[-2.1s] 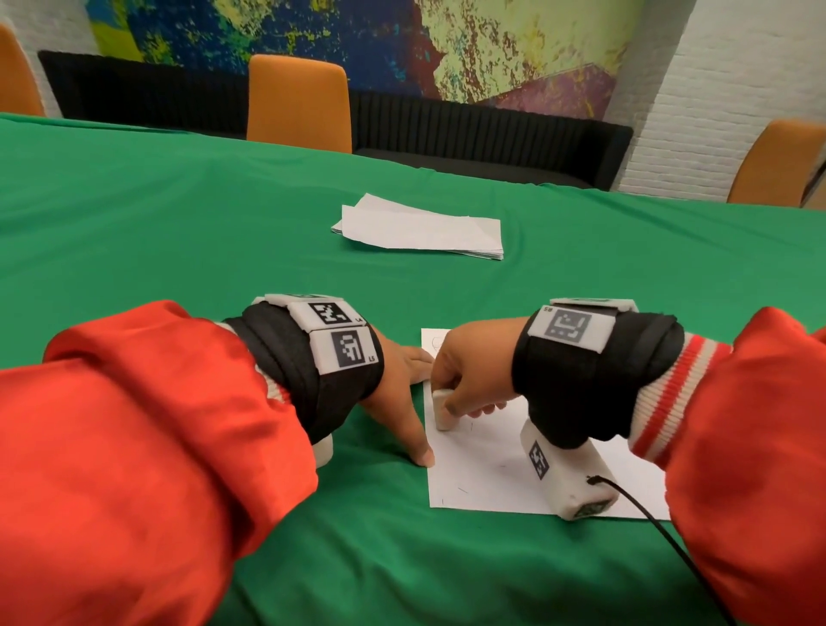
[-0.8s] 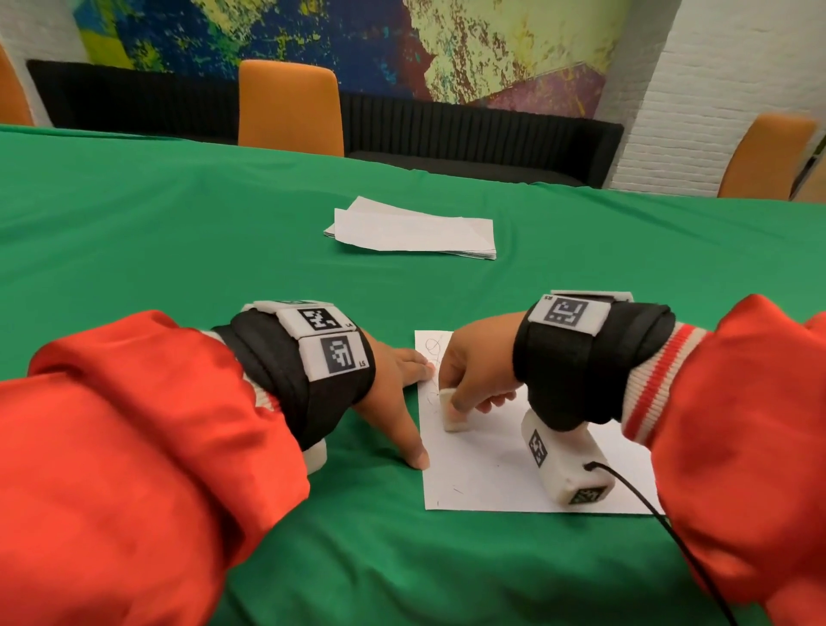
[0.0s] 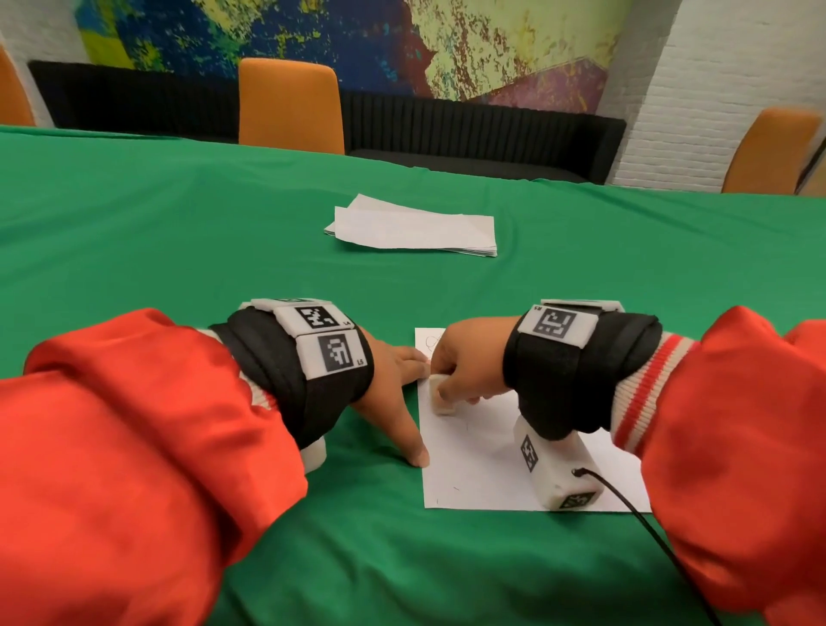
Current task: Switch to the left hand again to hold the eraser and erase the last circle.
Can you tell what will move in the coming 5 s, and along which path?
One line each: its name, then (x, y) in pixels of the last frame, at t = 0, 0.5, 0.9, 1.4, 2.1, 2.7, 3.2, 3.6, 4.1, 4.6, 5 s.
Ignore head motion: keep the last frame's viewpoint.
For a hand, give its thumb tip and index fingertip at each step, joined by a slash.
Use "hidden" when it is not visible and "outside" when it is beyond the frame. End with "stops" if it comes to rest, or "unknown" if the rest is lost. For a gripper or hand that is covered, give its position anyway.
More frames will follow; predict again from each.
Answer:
small white eraser: (439, 395) (434, 401) (432, 394) (446, 415) (468, 447) (470, 426) (478, 433) (497, 411) (514, 347) (464, 340) (469, 379)
left hand: (428, 455)/(433, 365) (429, 457)/(440, 365) (428, 455)/(440, 362) (428, 457)/(434, 364) (426, 458)/(433, 359) (426, 458)/(434, 359) (426, 455)/(434, 358) (425, 457)/(436, 356) (490, 371)/(520, 277) (473, 346)/(478, 340) (481, 384)/(479, 374)
right hand: (438, 392)/(446, 402) (437, 393)/(446, 402) (432, 391)/(441, 396) (445, 417)/(456, 417) (461, 446)/(472, 445) (465, 426)/(483, 428) (473, 432)/(486, 435) (487, 408)/(509, 411) (499, 354)/(526, 357) (531, 388)/(546, 335) (531, 415)/(531, 346)

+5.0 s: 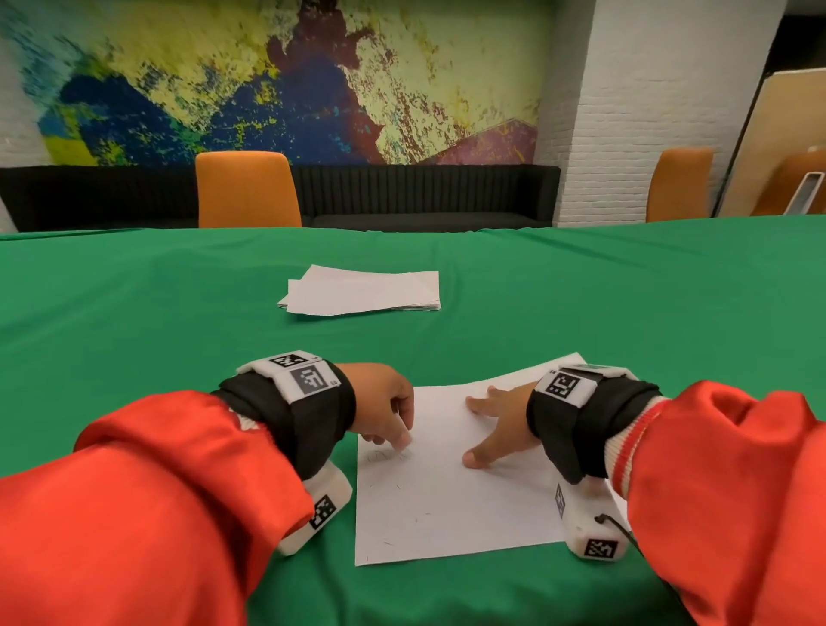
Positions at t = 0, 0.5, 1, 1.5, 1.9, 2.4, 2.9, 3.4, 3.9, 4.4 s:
small white eraser: (400, 435) (404, 445) (384, 443) (398, 445) (373, 452) (363, 441) (354, 443) (363, 434) (355, 427) (395, 404)
left hand: (412, 438)/(408, 429) (417, 438)/(419, 433) (392, 434)/(392, 427) (403, 435)/(398, 432) (380, 439)/(378, 435) (378, 436)/(360, 432) (369, 438)/(364, 430) (371, 428)/(366, 418) (367, 422)/(361, 413) (405, 413)/(401, 368)
right hand: (462, 461)/(463, 393) (452, 492)/(435, 411) (455, 493)/(436, 413) (454, 492)/(435, 413) (453, 492)/(435, 413) (453, 493)/(435, 413) (451, 489)/(433, 412) (451, 489)/(434, 411) (451, 490)/(434, 412) (391, 406)/(395, 394)

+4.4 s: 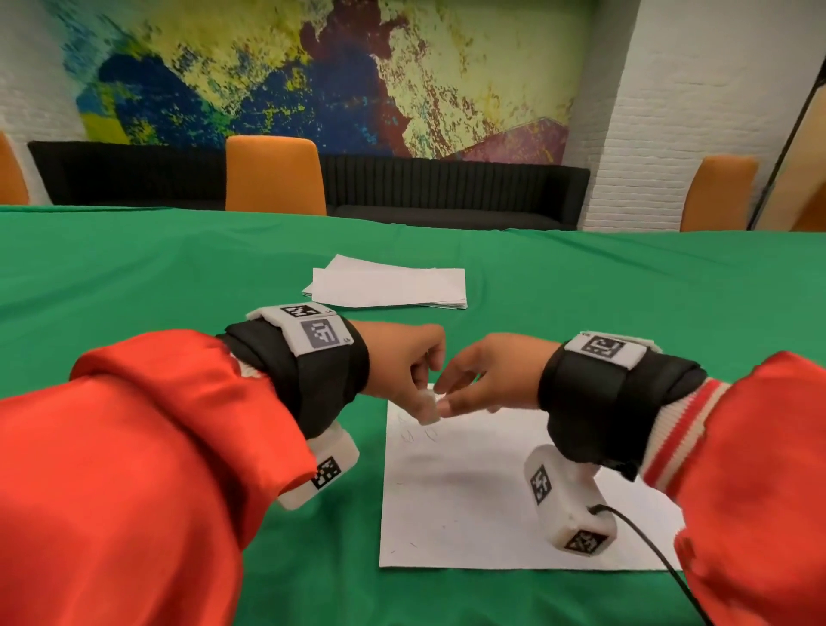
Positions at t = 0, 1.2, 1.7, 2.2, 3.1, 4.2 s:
small white eraser: (430, 407) (425, 416) (432, 436) (438, 413) (425, 437) (425, 412)
right hand: (428, 409)/(430, 396) (418, 410)/(421, 419) (422, 433)/(427, 436) (431, 415)/(434, 417) (415, 435)/(422, 438) (417, 416)/(426, 414)

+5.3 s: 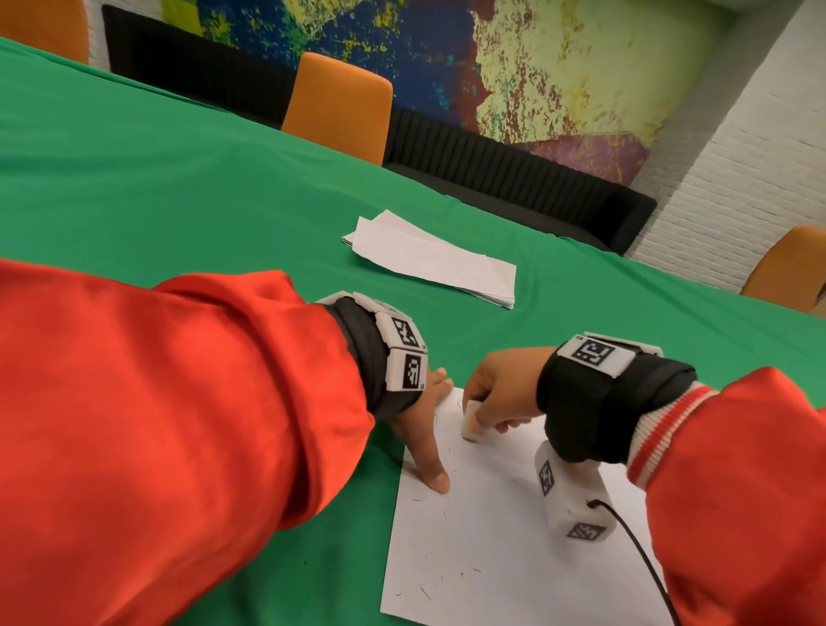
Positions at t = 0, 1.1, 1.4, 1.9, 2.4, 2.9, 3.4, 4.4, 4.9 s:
small white eraser: (472, 421) (463, 395) (459, 393) (474, 384) (470, 403) (466, 382) (453, 408) (449, 423) (437, 409)
left hand: (445, 474)/(453, 368) (446, 473)/(451, 370) (446, 473)/(454, 370) (445, 474)/(455, 370) (445, 474)/(454, 372) (445, 472)/(455, 370) (449, 470)/(466, 379) (432, 466)/(459, 374) (408, 477)/(426, 386)
right hand: (469, 420)/(471, 424) (461, 392)/(466, 400) (455, 395)/(463, 397) (471, 384)/(478, 392) (467, 402)/(473, 410) (465, 384)/(469, 392) (445, 416)/(457, 416) (443, 420)/(444, 412) (441, 398)/(436, 406)

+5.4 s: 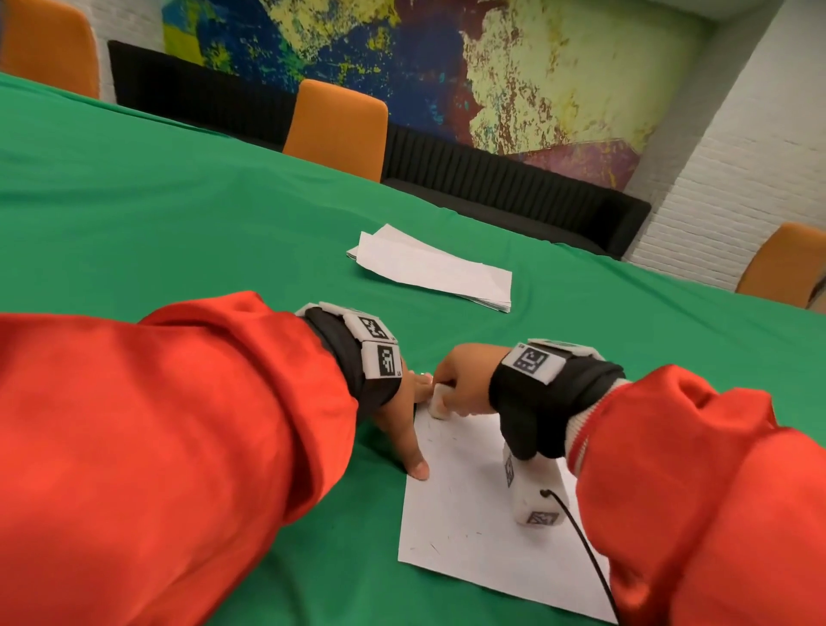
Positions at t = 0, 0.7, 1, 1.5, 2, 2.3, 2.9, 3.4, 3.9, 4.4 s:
small white eraser: (440, 401) (434, 407) (435, 404) (443, 416) (438, 449) (447, 417) (457, 393) (430, 395) (428, 400) (440, 390)
left hand: (425, 466)/(443, 384) (424, 469)/(445, 381) (427, 470)/(439, 384) (427, 463)/(448, 380) (427, 468)/(446, 378) (424, 467)/(444, 380) (433, 450)/(430, 370) (434, 450)/(442, 375) (432, 452)/(436, 375) (433, 454)/(433, 373)
right hand: (436, 399)/(440, 407) (430, 403)/(441, 408) (434, 405)/(442, 410) (436, 418)/(440, 420) (430, 451)/(435, 450) (443, 418)/(447, 426) (454, 390)/(454, 397) (432, 390)/(435, 395) (430, 402)/(436, 407) (442, 392)/(448, 395)

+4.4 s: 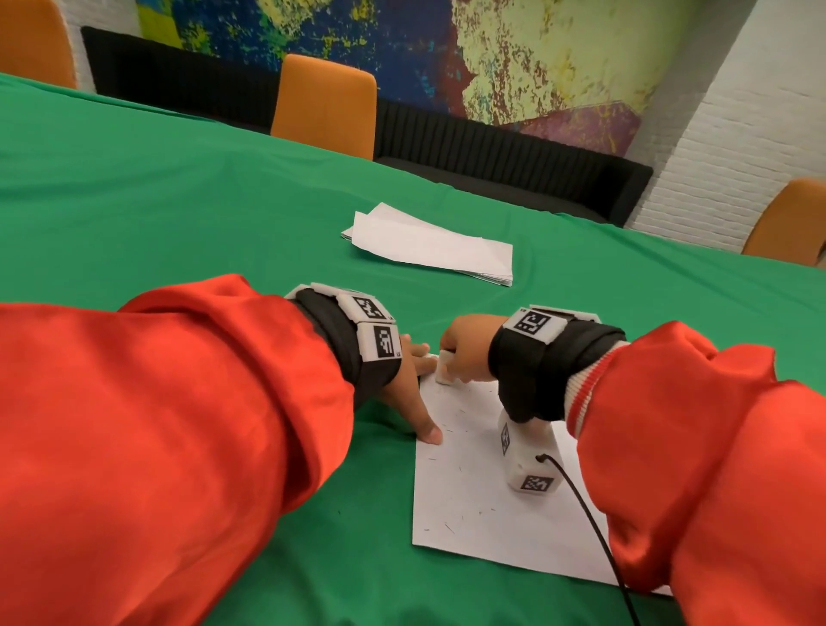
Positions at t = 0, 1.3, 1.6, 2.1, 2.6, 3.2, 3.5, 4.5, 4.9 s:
small white eraser: (444, 368) (440, 370) (447, 356) (438, 359) (436, 349) (433, 360) (437, 356) (446, 366) (445, 367)
right hand: (446, 370)/(453, 373) (443, 373)/(451, 382) (450, 356)/(459, 370) (437, 361)/(448, 370) (435, 353)/(441, 360) (432, 360)/(443, 367) (434, 358)/(443, 367) (446, 367)/(461, 373) (445, 367)/(460, 375)

